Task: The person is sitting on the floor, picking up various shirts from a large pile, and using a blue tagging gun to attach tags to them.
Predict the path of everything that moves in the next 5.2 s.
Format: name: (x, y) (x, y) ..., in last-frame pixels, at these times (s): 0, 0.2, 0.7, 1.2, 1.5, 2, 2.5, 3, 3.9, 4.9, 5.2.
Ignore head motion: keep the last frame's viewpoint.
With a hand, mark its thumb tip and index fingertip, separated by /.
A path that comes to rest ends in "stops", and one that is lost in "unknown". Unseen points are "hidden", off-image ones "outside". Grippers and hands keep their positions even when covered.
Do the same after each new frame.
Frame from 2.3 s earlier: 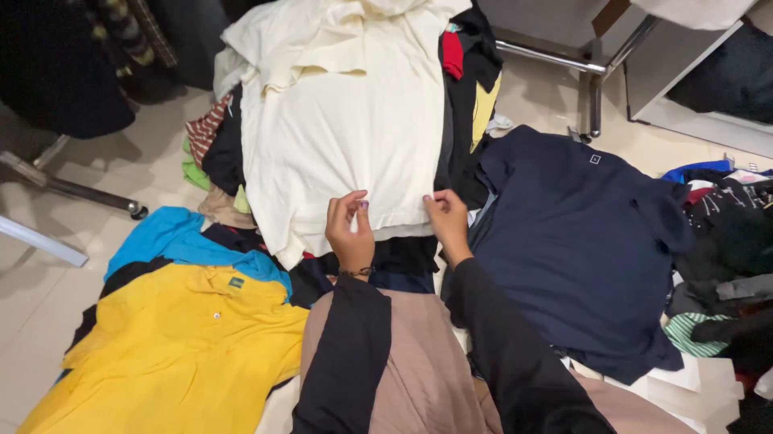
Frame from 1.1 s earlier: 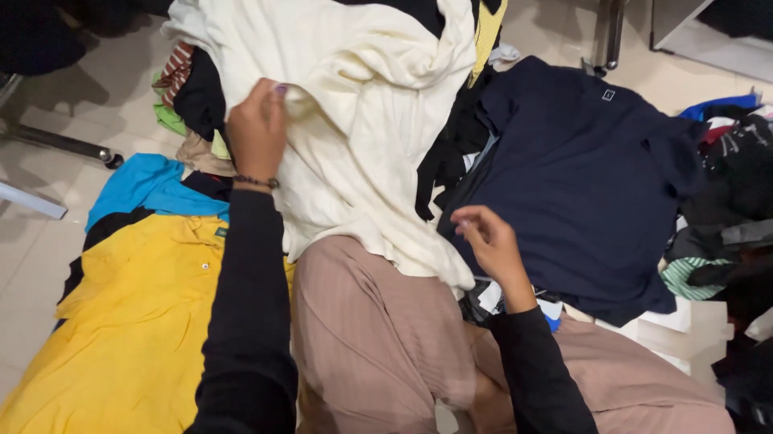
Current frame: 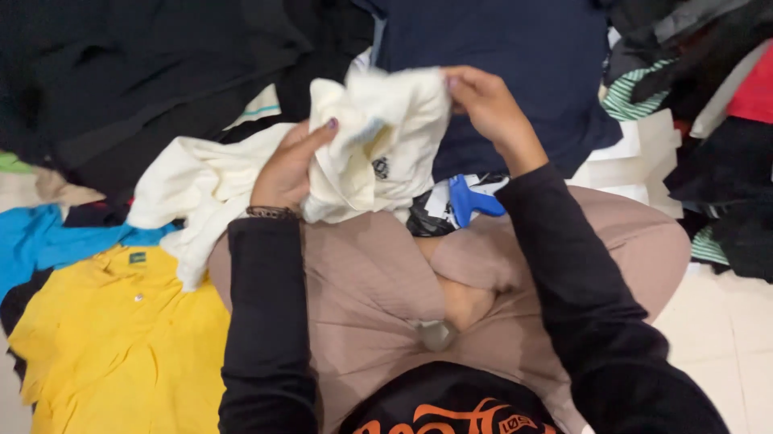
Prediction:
cream polo shirt: (302, 163) (293, 168) (291, 167) (278, 168) (271, 166) (268, 168) (285, 168) (300, 172) (298, 168) (292, 172) (288, 174)
black and white striped hang tag: hidden hidden hidden hidden hidden hidden hidden hidden (458, 204) (435, 179) (444, 177)
left hand: (322, 123)/(338, 124) (341, 110)/(347, 112) (341, 140)/(334, 142) (315, 132)/(338, 133) (307, 128)/(334, 124) (305, 131)/(329, 127) (325, 139)/(349, 137) (362, 144)/(384, 144) (364, 153)/(365, 139) (382, 158)/(333, 98) (401, 188)/(411, 167)
right hand: (456, 84)/(443, 73) (463, 166)/(457, 169) (439, 200)/(431, 200) (441, 195)/(431, 200) (446, 195)/(440, 195) (443, 197)/(438, 199) (444, 197)/(438, 200) (438, 189)/(432, 191) (453, 212)/(457, 204) (407, 182)/(408, 175) (409, 180)/(414, 175)

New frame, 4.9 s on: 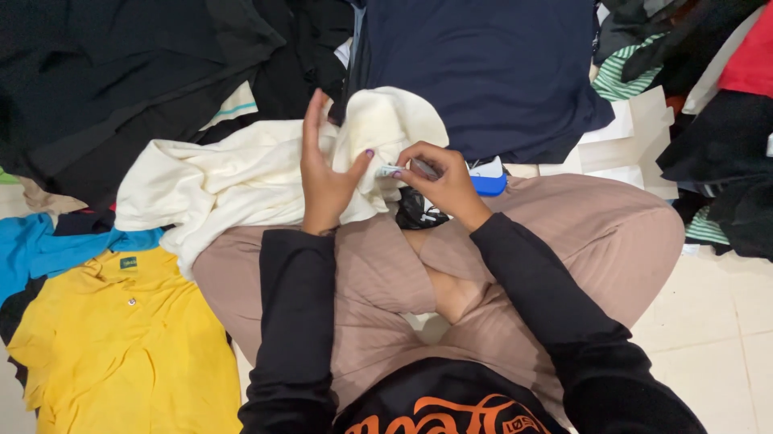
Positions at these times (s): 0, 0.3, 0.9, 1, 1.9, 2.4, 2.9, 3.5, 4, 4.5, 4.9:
black and white striped hang tag: (424, 169) (432, 167) (431, 171) (431, 169) (431, 169) (427, 171) (429, 167) (422, 192) (424, 171) (432, 169) (434, 170)
left hand: (370, 150)/(316, 91) (390, 179)/(398, 158) (395, 163)/(390, 173) (393, 162)/(390, 172) (396, 159)/(396, 167) (393, 170)/(392, 166) (394, 167)/(397, 169) (383, 165)/(387, 164) (391, 175)/(392, 171) (401, 173)/(398, 176) (402, 171)/(395, 176)
right hand: (397, 174)/(396, 166) (397, 171)/(402, 166) (401, 169)/(403, 167) (401, 169)/(404, 166) (402, 167)/(402, 162) (420, 154)/(404, 160) (416, 155)/(412, 164) (392, 201)/(396, 197) (403, 175)/(401, 170) (408, 173)/(402, 169) (407, 179)/(406, 172)

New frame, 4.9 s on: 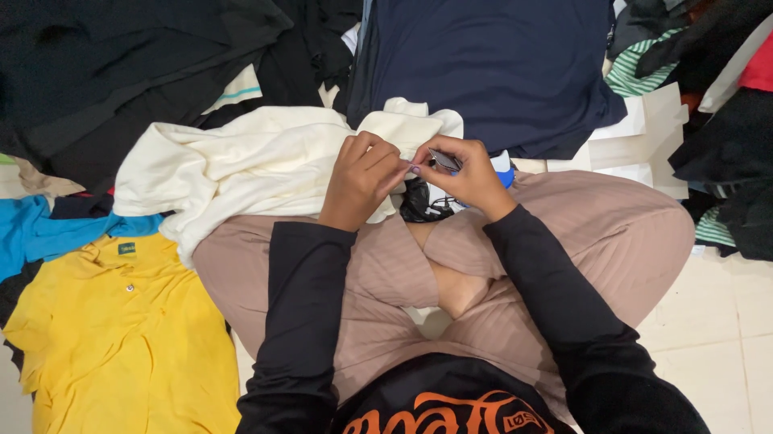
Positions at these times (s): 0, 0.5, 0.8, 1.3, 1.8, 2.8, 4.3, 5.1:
blue tagging gun: (504, 178) (504, 178) (504, 178) (504, 178) (504, 178) (504, 178) (461, 166) (438, 177)
black and white striped hang tag: (444, 162) (441, 177) (441, 173) (437, 165) (436, 185) (403, 181) (403, 184) (392, 169)
left hand: (412, 161)/(405, 166) (383, 149)/(383, 146) (388, 154)/(392, 150) (403, 166)/(401, 166) (387, 163)/(390, 161) (392, 167)/(390, 161) (387, 167)/(384, 159) (382, 154)/(383, 149)
right hand: (416, 170)/(416, 162) (422, 185)/(415, 184) (419, 177)/(417, 173) (412, 172)/(411, 165) (416, 208)/(422, 190) (402, 176)/(407, 165) (469, 184)/(459, 174) (412, 186)/(425, 199)

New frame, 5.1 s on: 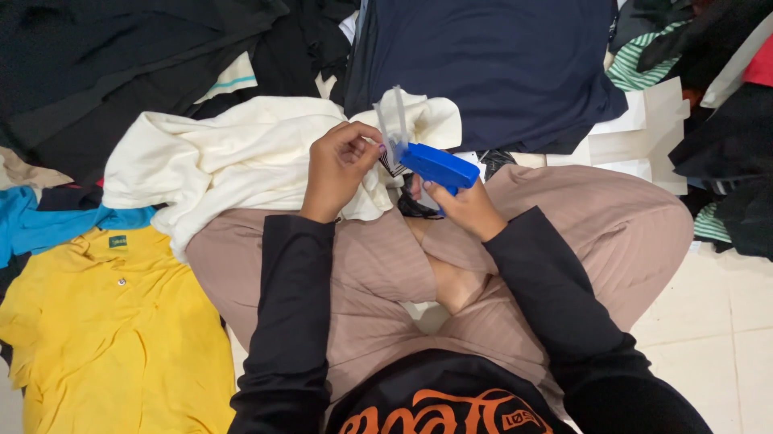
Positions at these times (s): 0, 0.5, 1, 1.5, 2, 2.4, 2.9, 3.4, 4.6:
cream polo shirt: (272, 154) (273, 153) (272, 153) (272, 152) (275, 155) (272, 152) (268, 148) (274, 146) (360, 118)
blue tagging gun: (438, 169) (432, 169) (439, 162) (442, 161) (463, 153) (497, 148) (463, 182) (483, 194) (483, 194)
black and white striped hang tag: (391, 162) (391, 159) (397, 148) (398, 146) (396, 146) (372, 134) (368, 137) (372, 173) (405, 122)
left hand: (381, 146)/(382, 140) (382, 145)/(388, 139) (394, 150)/(390, 136) (399, 153)/(396, 137) (387, 158)/(378, 141) (359, 137)/(350, 121) (355, 140)/(345, 125) (362, 159)/(354, 118) (339, 154)/(333, 122)
right hand: (411, 179)/(424, 192) (407, 177)/(406, 167) (413, 160)/(410, 166) (416, 156)/(413, 175) (426, 161)/(436, 171) (482, 169)/(476, 164) (491, 187)/(469, 168) (448, 146)/(443, 121) (509, 143)/(509, 57)

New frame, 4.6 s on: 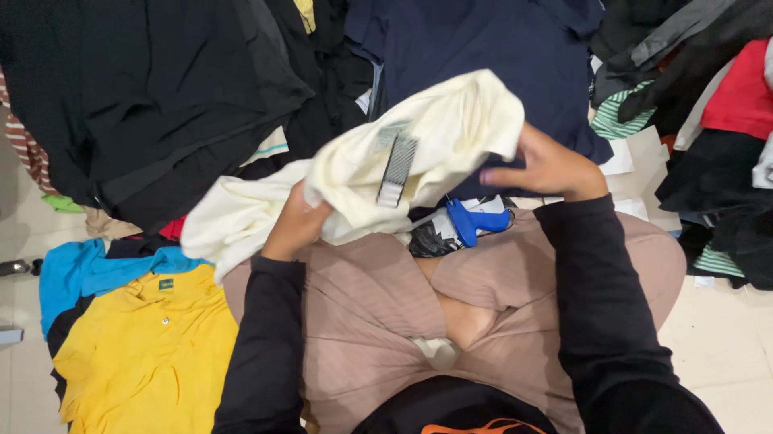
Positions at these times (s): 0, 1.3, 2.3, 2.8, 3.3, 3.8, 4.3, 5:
cream polo shirt: (356, 169) (420, 171) (485, 161) (487, 185) (459, 83) (439, 94) (450, 86) (461, 115)
black and white striped hang tag: (396, 170) hidden hidden hidden hidden outside outside outside
left hand: (339, 201)/(335, 174) (331, 133)/(335, 119) (367, 99)/(365, 120) (358, 155)/(370, 144) (409, 27)/outside (397, 162)/(369, 158) (373, 145)/(361, 148) (358, 177)/(340, 163)
right hand: (489, 184)/(480, 112) (558, 199)/(557, 188) (649, 134)/(653, 135) (656, 187)/(661, 200) outside (472, 150)/(474, 161) (459, 165)/(468, 174) (607, 175)/(614, 177)

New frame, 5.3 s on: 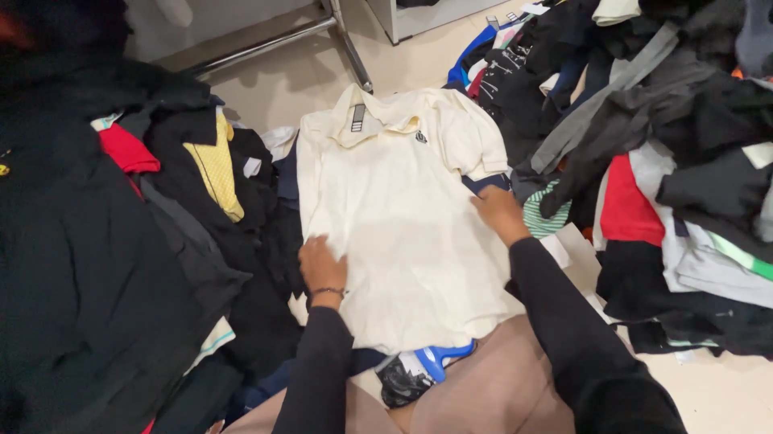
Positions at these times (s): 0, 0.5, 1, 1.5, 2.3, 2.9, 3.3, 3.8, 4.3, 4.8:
cream polo shirt: (405, 223) (401, 223) (388, 209) stops
black shirt with purple and yellow print: (66, 247) (66, 247) (66, 247) (66, 247) (66, 247) (31, 274) (21, 307) (131, 335) (233, 337) (276, 388)
left hand: (345, 259)/(327, 239) (377, 232)/(360, 192) (407, 233)/(387, 190) (396, 239)/(372, 209) (288, 307)/(282, 286) (87, 364)/(69, 371) (20, 384)/(15, 390) outside/(246, 433) (63, 365)/outside (185, 400)/(185, 393)
right hand: (472, 199)/(482, 199) (458, 162)/(466, 174) (399, 185)/(401, 158) (428, 204)/(428, 182) (347, 278)/(346, 257) (161, 318)/(178, 285) (119, 357)/(122, 356) (243, 307)/(232, 339) (263, 362)/(256, 341) (257, 387)/(280, 322)

